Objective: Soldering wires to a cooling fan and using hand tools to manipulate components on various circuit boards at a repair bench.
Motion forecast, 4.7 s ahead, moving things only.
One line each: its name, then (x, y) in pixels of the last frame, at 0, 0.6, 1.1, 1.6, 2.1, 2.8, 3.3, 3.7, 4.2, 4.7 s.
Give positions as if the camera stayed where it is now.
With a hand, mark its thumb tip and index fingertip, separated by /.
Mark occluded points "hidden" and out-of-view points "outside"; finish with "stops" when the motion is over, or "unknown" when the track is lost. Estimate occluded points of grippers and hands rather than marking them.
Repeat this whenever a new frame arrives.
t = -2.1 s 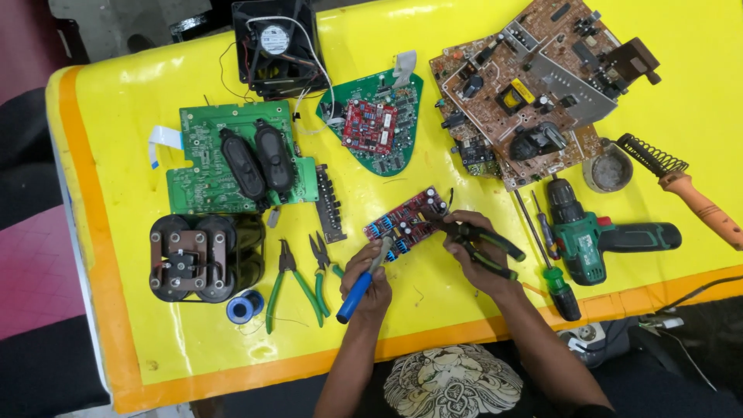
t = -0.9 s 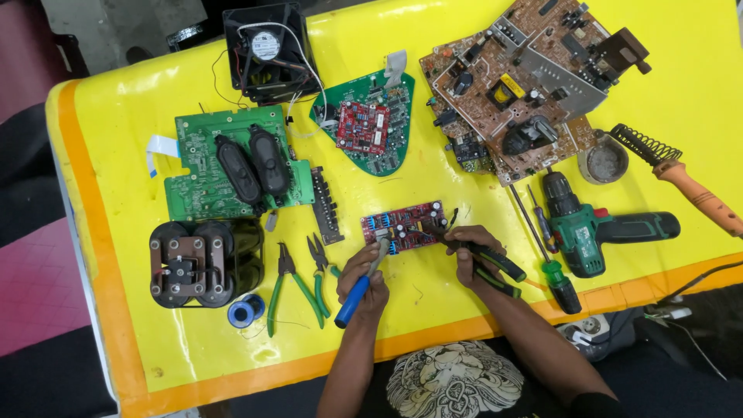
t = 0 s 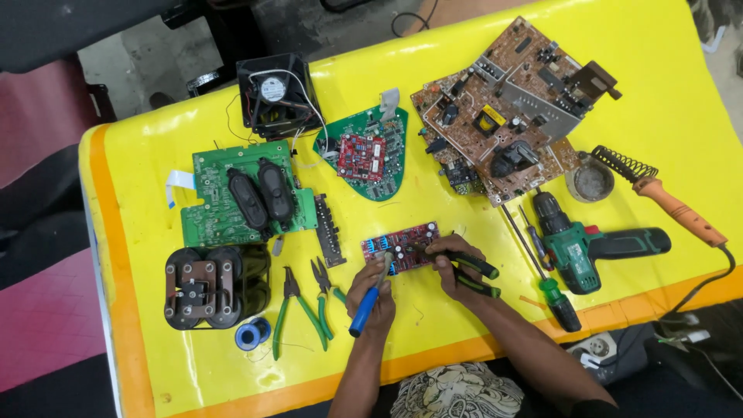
blue-handled hand tool: (371, 296) (364, 298) (369, 297) (365, 292) (368, 296) (395, 309) (396, 301) stops
black and green long-nose pliers: (457, 265) (454, 267) (454, 267) (455, 270) (459, 270) (474, 280) (482, 286) (489, 291) (483, 292) (478, 292)
left hand: (387, 283)/(378, 279) (382, 287)/(370, 276) (387, 284)/(374, 277) (381, 281)/(373, 272) (388, 278)/(377, 275) (422, 294)/(403, 290) (421, 285)/(406, 284) stops
right hand: (442, 254)/(434, 247) (439, 262)/(431, 251) (439, 261)/(433, 250) (441, 265)/(433, 253) (442, 262)/(436, 255) (460, 266)/(452, 262) (469, 272)/(459, 268) (479, 278)/(468, 275) (468, 278)/(462, 272) (461, 277)/(455, 274)

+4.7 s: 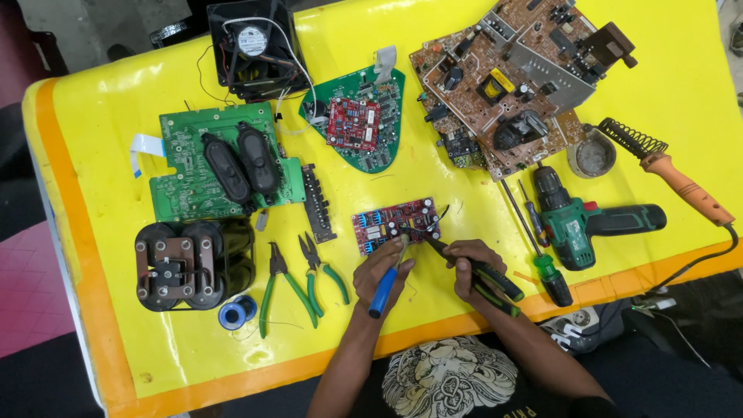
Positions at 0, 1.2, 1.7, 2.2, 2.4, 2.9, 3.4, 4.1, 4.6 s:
black and green long-nose pliers: (475, 272) (467, 273) (467, 273) (472, 244) (471, 245) (458, 240) (455, 236) (445, 235) (444, 236)
right hand: (459, 256)/(451, 252) (448, 257)/(442, 253) (449, 255)/(441, 253) (461, 227)/(450, 228) (455, 227)/(447, 227) (443, 222)/(432, 221) (441, 218)/(433, 220) (429, 219)/(419, 220) (430, 217)/(421, 219)

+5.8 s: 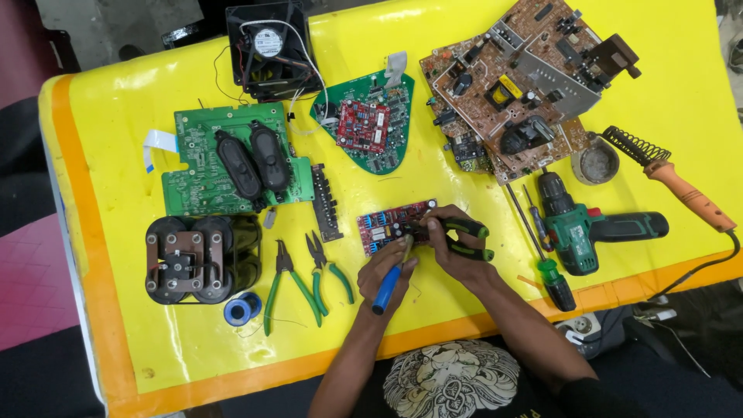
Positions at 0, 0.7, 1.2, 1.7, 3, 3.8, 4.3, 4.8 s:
blue-handled hand tool: (394, 274) (368, 273) (369, 268) (364, 240) (371, 227) stops
left hand: (415, 258)/(401, 257) (388, 256)/(375, 255) (388, 251)/(375, 250) (388, 222)/(376, 224) (395, 220)/(383, 218) (394, 218)/(383, 216) (392, 221)/(382, 220) (390, 216)/(380, 215)

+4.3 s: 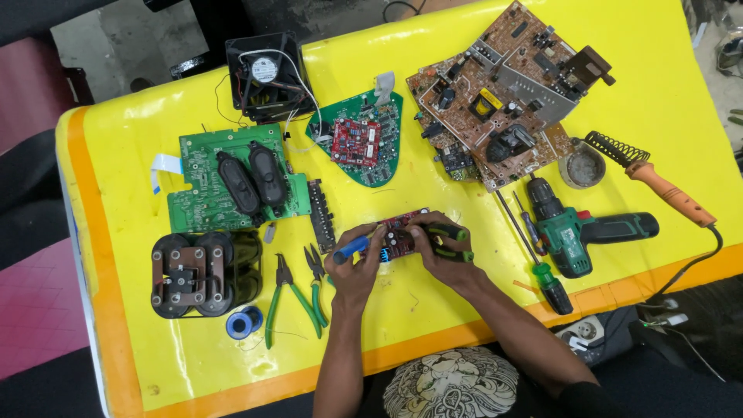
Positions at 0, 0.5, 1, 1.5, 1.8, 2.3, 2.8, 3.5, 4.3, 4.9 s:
blue-handled hand tool: (361, 243) (359, 241) (364, 244) (363, 243) (359, 243) (361, 245) (361, 247) (356, 244) (378, 251) (377, 250)
black and green long-nose pliers: (434, 238) (431, 238) (430, 241) (431, 240) (433, 238) (445, 231) (435, 236) (433, 234) (454, 233) (448, 235)
left hand: (384, 232)/(374, 231) (381, 226)/(372, 225) (385, 229)/(375, 227) (385, 230)/(375, 229) (381, 230)/(372, 230) (383, 230)/(372, 231) (382, 230)/(372, 230) (380, 232)/(370, 232) (402, 234)/(392, 232) (401, 233)/(390, 230)
right hand: (413, 222)/(407, 223) (412, 224)/(405, 224) (412, 224)/(404, 225) (411, 224)/(407, 222) (412, 223)/(405, 224) (427, 220)/(419, 223) (414, 221)/(409, 222) (416, 220)/(411, 221) (436, 216)/(427, 218) (429, 223)/(425, 223)

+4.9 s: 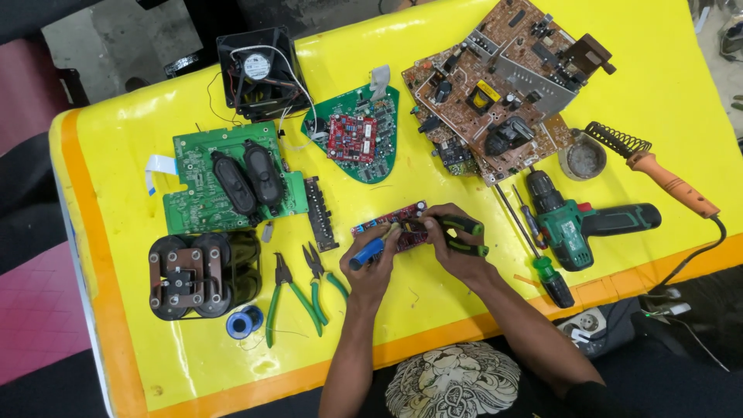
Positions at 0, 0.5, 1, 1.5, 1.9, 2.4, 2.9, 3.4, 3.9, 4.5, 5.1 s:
blue-handled hand tool: (375, 247) (378, 251) (368, 251) (375, 250) (373, 248) (375, 248) (374, 250) (377, 274) (379, 266) stops
black and green long-nose pliers: (447, 231) (451, 232) (451, 234) (450, 232) (445, 230) (450, 231) (451, 229) (469, 251) (465, 258) (462, 260) (458, 262)
left hand: (399, 230)/(388, 227) (400, 233)/(390, 232) (391, 233)/(382, 231) (399, 233)/(387, 231) (397, 231)/(385, 231) (397, 232)/(386, 231) (398, 232)/(388, 233) (403, 256)/(390, 255) (405, 248)/(393, 247) stops
right hand: (427, 219)/(423, 219) (431, 218)/(426, 219) (433, 217)/(425, 217) (431, 219)/(424, 220) (429, 218)/(423, 217) (431, 218)/(425, 218) (434, 218)/(426, 220) (452, 237)/(444, 238) (443, 243)/(437, 241) (443, 241)/(436, 239) (437, 243)/(431, 238)

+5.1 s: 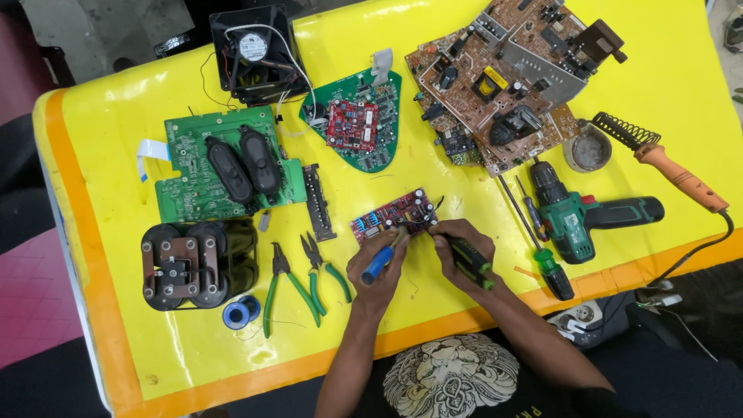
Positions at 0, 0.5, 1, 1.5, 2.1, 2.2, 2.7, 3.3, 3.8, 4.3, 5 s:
blue-handled hand tool: (384, 255) (381, 257) (379, 256) (382, 256) (327, 270) (327, 269) (325, 273) (326, 276) (332, 278) (331, 277) (334, 283)
black and green long-nose pliers: (460, 254) (461, 253) (459, 251) (457, 250) (467, 247) (451, 248) (392, 243) (393, 239) (396, 242) (394, 241) (389, 243)
left hand: (407, 238)/(395, 235) (406, 240)/(393, 236) (404, 240)/(393, 236) (407, 240)/(396, 237) (350, 252)/(338, 251) (351, 252)/(339, 251) (348, 256)/(337, 253) (350, 260)/(340, 258) (358, 260)/(348, 259) (359, 263)/(348, 260) (360, 270)/(354, 266)
right hand: (439, 234)/(433, 229) (440, 234)/(434, 234) (437, 237)/(431, 236) (438, 236)/(432, 234) (455, 239)/(445, 233) (433, 237)/(424, 232) (369, 233)/(360, 231) (370, 231)/(361, 232) (371, 235)/(363, 236) (372, 231)/(362, 234) (367, 236)/(358, 237)

